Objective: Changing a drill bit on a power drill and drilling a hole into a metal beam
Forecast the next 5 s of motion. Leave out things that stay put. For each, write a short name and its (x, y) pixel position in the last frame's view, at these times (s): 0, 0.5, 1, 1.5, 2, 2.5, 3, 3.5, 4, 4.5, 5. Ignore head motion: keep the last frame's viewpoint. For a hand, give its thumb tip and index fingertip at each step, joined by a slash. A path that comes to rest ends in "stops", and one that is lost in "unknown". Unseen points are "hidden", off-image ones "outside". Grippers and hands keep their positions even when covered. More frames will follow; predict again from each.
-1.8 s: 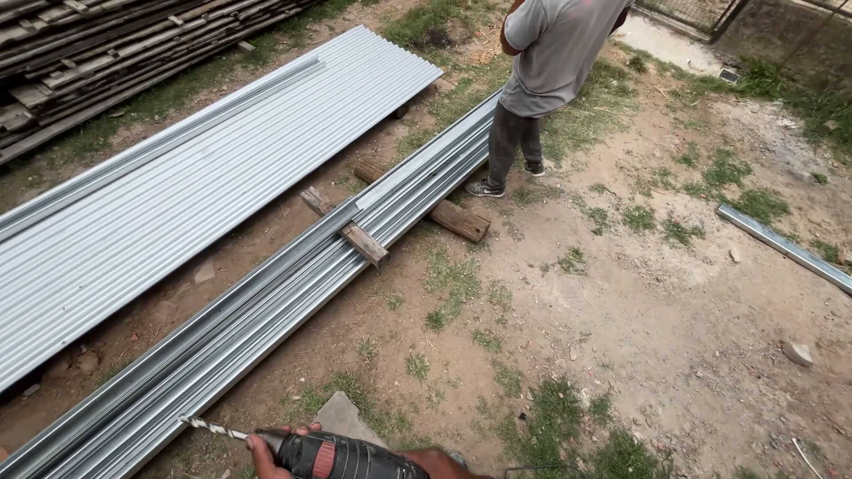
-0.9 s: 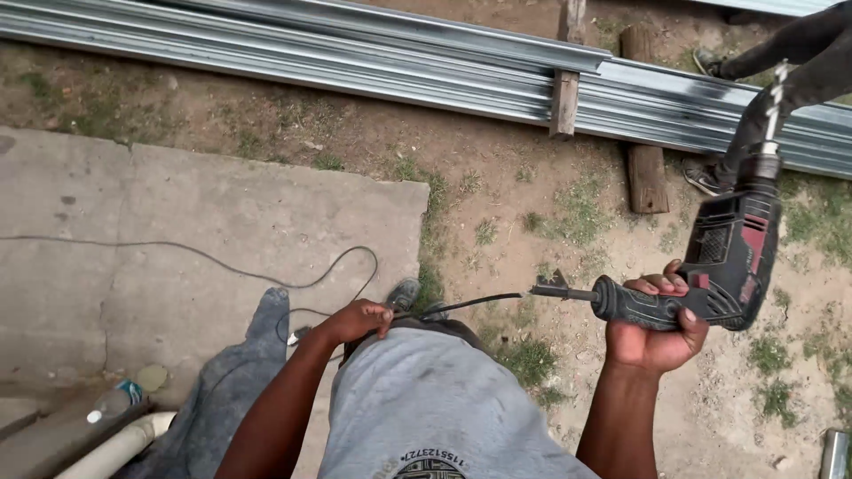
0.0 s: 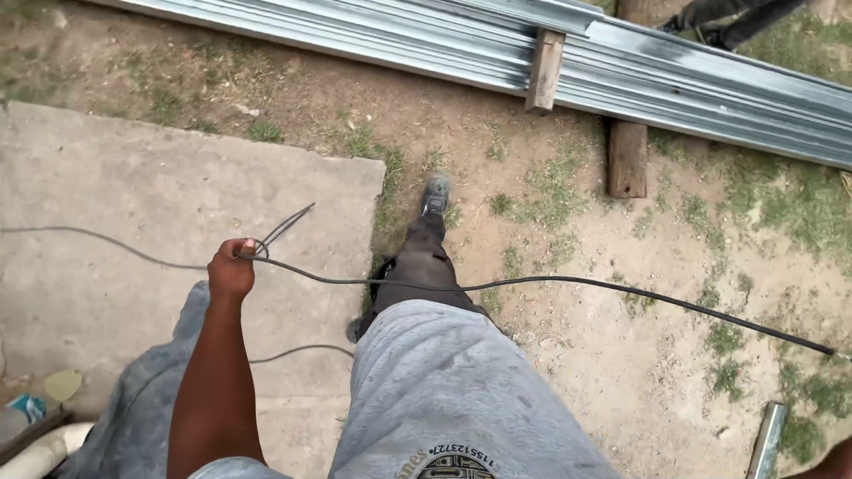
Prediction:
black and red power drill: (730, 302) (735, 281) (780, 111) (783, 26) (759, 25) (744, 20) outside outside outside outside outside
black power cord: (333, 281) (415, 193) (424, 157) (443, 167) (468, 130) (467, 123) (517, 21) (539, 34) stops
left hand: (253, 239)/(248, 243) (371, 145)/(366, 148) (394, 107)/(388, 107) (432, 121)/(424, 124) (465, 77)/(457, 82) (470, 78)/(464, 76) outside outside outside outside outside

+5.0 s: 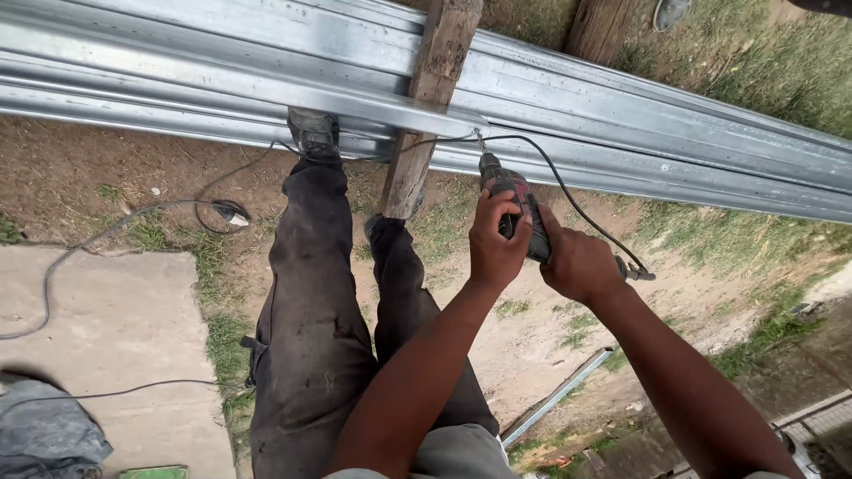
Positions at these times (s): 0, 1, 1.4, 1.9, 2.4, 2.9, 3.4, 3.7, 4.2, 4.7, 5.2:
black and red power drill: (519, 216) (543, 254) (550, 248) (550, 240) (533, 225) (533, 223) (534, 217) (528, 218) (529, 213) (529, 204) (533, 201)
left hand: (522, 216)/(518, 213) (516, 214)/(506, 215) (499, 218)/(511, 221) (541, 197)/(522, 201) (526, 174)/(519, 187) (528, 170)/(520, 183) (526, 167)/(519, 181) (520, 165)/(517, 179) (514, 159)/(517, 174) (509, 156)/(514, 170) (499, 157)/(516, 162)
right hand: (548, 262)/(542, 212) (529, 312)/(535, 287) (537, 306)/(532, 281) (531, 298)/(528, 285) (527, 284)/(532, 272) (530, 281)/(534, 270) (533, 273)/(535, 267) (535, 272)/(536, 266) (539, 264)/(545, 261) (534, 254)/(548, 253) (559, 250)/(563, 217)

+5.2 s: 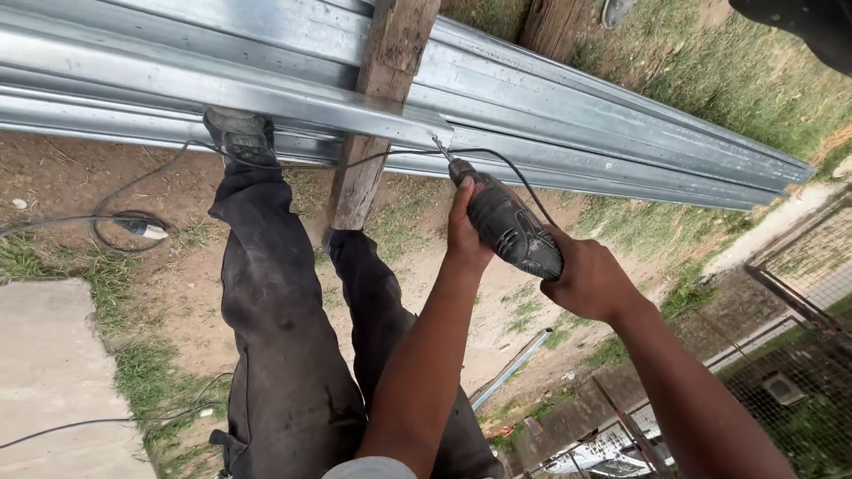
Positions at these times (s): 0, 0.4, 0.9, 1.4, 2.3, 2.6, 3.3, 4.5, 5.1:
black and red power drill: (509, 226) (491, 253) (500, 255) (500, 241) (500, 234) (503, 236) (500, 226) (512, 238) (513, 236)
left hand: (470, 175)/(488, 180) (481, 197)/(476, 209) (497, 207)/(494, 211) (494, 186)/(492, 197) (485, 182)/(490, 188) (488, 181)/(487, 189) (481, 174)/(486, 184) (496, 184)/(492, 194) (501, 182)/(493, 195)
right hand: (540, 283)/(541, 244) (489, 329)/(488, 321) (489, 329)/(486, 321) (492, 314)/(493, 307) (493, 313)/(500, 300) (492, 312)/(496, 300) (504, 306)/(506, 284) (503, 310)/(507, 296) (498, 307)/(498, 293)

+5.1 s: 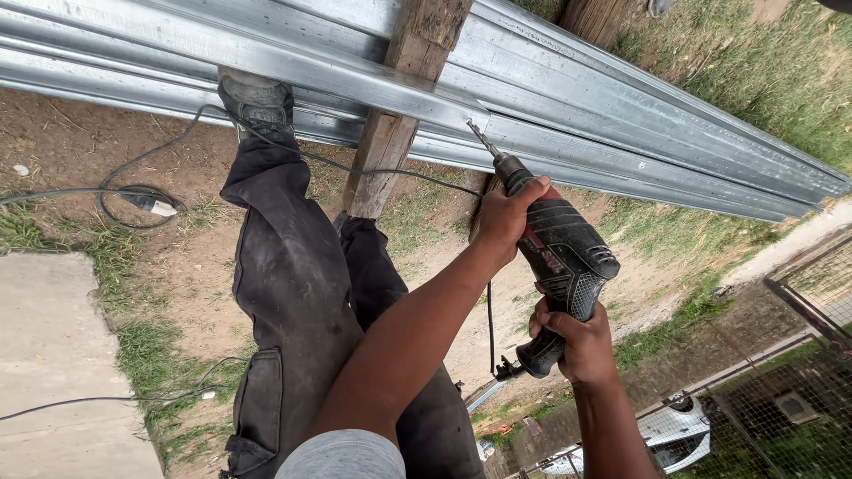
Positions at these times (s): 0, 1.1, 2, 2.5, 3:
black and red power drill: (560, 242) (562, 229) (544, 203) (560, 229) (581, 304)
left hand: (551, 181)/(538, 195) (549, 167)/(542, 184) (533, 142)/(524, 163) (554, 166)/(538, 183) (584, 231)/(573, 241)
right hand: (541, 320)/(541, 304) (544, 313)/(544, 291) (531, 272)/(526, 248) (546, 306)/(541, 276) (547, 379)/(543, 356)

